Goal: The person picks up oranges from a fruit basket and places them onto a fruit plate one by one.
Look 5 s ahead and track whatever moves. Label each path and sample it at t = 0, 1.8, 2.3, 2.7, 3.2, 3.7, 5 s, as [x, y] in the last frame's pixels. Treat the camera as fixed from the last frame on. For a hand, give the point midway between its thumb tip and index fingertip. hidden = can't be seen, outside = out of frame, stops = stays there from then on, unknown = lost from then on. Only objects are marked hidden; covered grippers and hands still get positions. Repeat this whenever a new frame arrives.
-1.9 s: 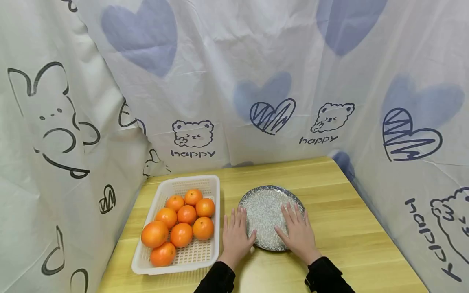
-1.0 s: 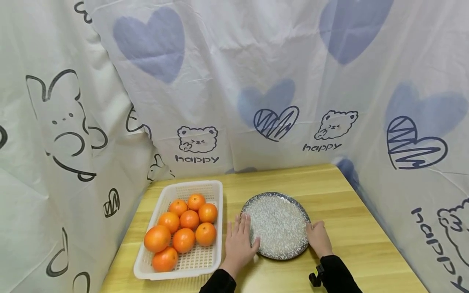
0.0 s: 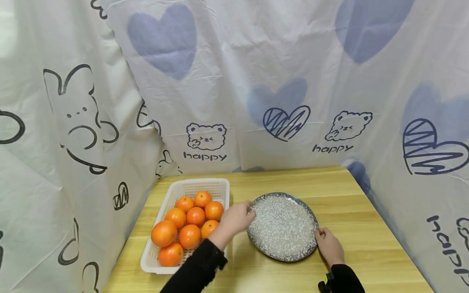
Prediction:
orange: [214, 211] [216, 190] [272, 191] [272, 213] [272, 217] [272, 216] [281, 204]
left hand: [251, 208] [227, 188] [272, 191] [274, 212] [273, 214] [272, 215] [277, 206]

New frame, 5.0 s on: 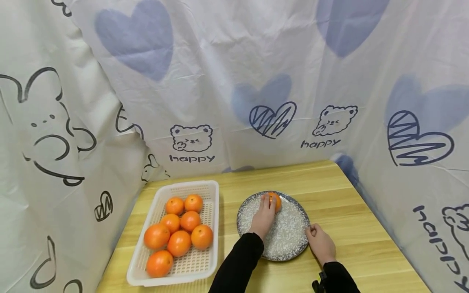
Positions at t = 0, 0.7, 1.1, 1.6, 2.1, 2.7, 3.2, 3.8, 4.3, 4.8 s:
orange: [202, 237] [202, 237] [202, 237] [202, 237] [202, 237] [202, 223] [250, 191] [294, 205] [294, 215] [295, 215]
left hand: [268, 205] [253, 175] [216, 175] [206, 232] [204, 237] [203, 220] [252, 192] [297, 205] [295, 218] [296, 220]

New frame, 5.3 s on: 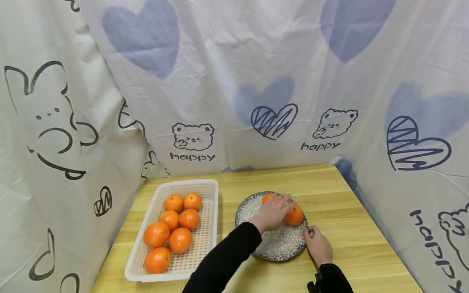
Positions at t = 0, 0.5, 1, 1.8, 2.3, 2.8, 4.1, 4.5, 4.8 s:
orange: [189, 219] [189, 219] [189, 219] [196, 220] [196, 204] [227, 189] [252, 207] stops
left hand: [287, 210] [210, 179] [187, 218] [196, 222] [198, 203] [229, 189] [254, 206] stops

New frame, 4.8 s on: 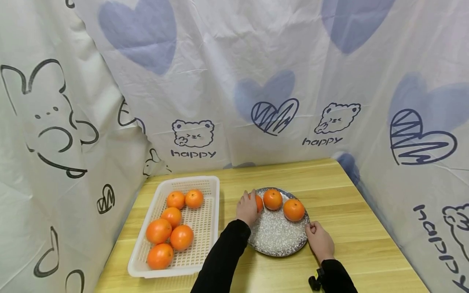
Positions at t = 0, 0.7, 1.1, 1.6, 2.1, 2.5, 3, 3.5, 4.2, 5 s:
orange: [182, 238] [182, 238] [182, 238] [182, 238] [182, 238] [182, 238] [182, 238] [184, 239] [198, 219] [272, 205]
left hand: [255, 201] [257, 200] [258, 201] [262, 195] [219, 178] [189, 216] [186, 235] [186, 241] [201, 220] [272, 206]

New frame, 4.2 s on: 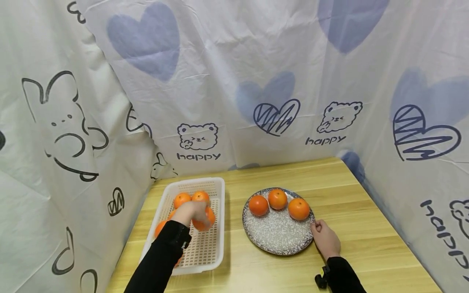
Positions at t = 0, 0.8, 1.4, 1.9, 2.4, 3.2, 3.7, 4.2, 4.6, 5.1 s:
orange: [204, 219] [276, 204] [279, 219] [276, 221] [275, 222] [277, 218] stops
left hand: [206, 219] [275, 204] [279, 217] [275, 218] [273, 220] [275, 218] [275, 217] [275, 218] [275, 215] [245, 194]

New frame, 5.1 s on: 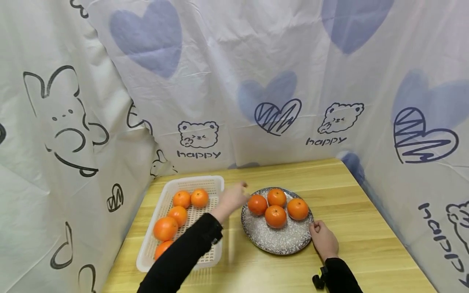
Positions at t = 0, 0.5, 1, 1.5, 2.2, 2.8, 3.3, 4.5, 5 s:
orange: [199, 198] [199, 198] [202, 199] [206, 199] [237, 189] [254, 216] [253, 221] stops
left hand: [244, 193] [197, 195] [202, 198] [205, 197] [236, 189] [254, 215] [254, 219] [254, 220] [253, 202]

